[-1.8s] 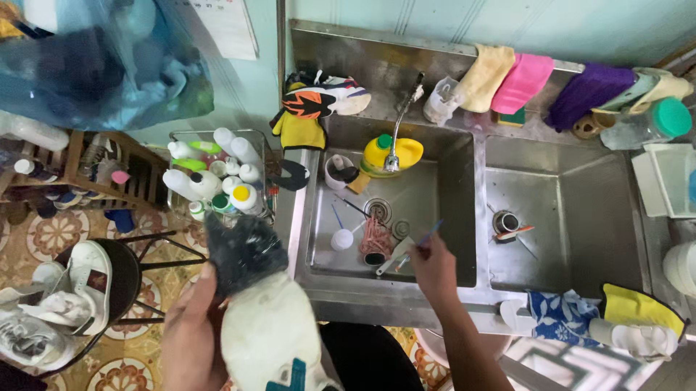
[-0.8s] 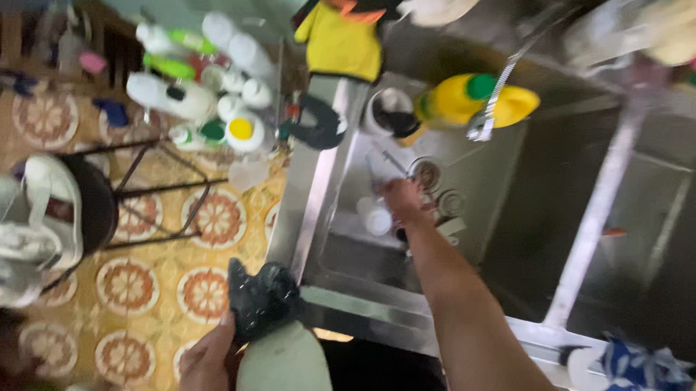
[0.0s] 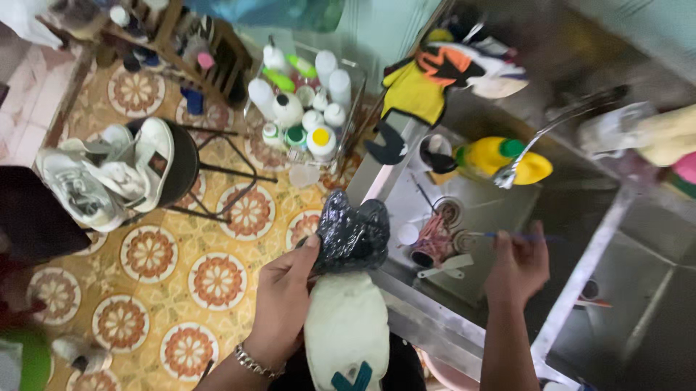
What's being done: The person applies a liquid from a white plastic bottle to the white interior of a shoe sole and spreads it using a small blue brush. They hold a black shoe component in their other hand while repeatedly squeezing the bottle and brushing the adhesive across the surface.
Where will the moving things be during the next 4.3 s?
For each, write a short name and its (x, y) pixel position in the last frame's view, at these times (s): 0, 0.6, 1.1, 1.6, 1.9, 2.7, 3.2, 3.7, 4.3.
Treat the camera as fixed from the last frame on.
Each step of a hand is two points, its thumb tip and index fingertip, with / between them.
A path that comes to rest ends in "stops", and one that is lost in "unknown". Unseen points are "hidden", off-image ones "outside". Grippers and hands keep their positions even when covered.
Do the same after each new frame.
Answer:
white shoe with peeled-back black sole: (346, 304) outside outside outside outside outside outside outside outside
small blue paintbrush: (517, 236) (489, 356) (449, 387) (503, 361) (502, 371) (483, 349) (462, 382) outside outside
left hand: (313, 241)/(318, 276) (330, 336)/(341, 369) (312, 354)/(322, 388) (303, 367)/(330, 384) (311, 364)/(329, 385) (332, 379)/outside outside (336, 385)/outside (309, 365)/outside
right hand: (503, 234)/(534, 225) outside outside outside outside outside outside outside outside

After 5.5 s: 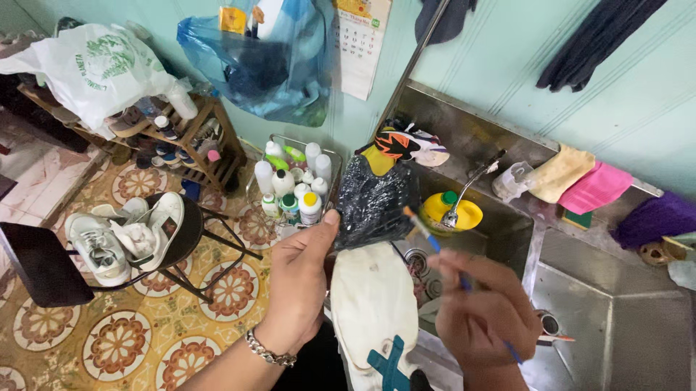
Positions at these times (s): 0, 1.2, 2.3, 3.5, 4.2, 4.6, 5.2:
white shoe with peeled-back black sole: (372, 285) (370, 285) (371, 287) (374, 292) (368, 295) (362, 296) (356, 300)
small blue paintbrush: (459, 278) (437, 306) (435, 310) (451, 294) (450, 289) (445, 317) (477, 310)
left hand: (331, 220)/(351, 243) (327, 219)/(346, 239) (328, 222)/(350, 238) (334, 220)/(356, 237) (326, 224)/(344, 249) (323, 225)/(336, 250) (321, 229)/(326, 255)
right hand: (446, 276)/(448, 303) (434, 294)/(444, 316) (424, 312)/(434, 326) (421, 287)/(445, 316) (427, 285)/(447, 312) (424, 303)/(444, 327) (453, 294)/(460, 310)

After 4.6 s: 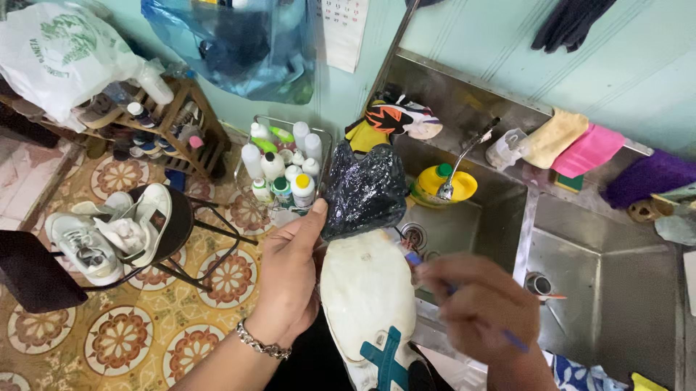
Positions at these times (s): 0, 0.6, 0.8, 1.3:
white shoe with peeled-back black sole: (365, 276) (358, 280) (356, 284) (345, 292)
small blue paintbrush: (451, 289) (482, 279) (439, 297) (417, 321)
left hand: (318, 207)/(335, 232) (316, 211)/(324, 238) (316, 210)/(310, 242) (314, 214)/(326, 233)
right hand: (429, 277)/(451, 299) (457, 265)/(465, 281) (424, 287)/(436, 308) (395, 326)/(411, 333)

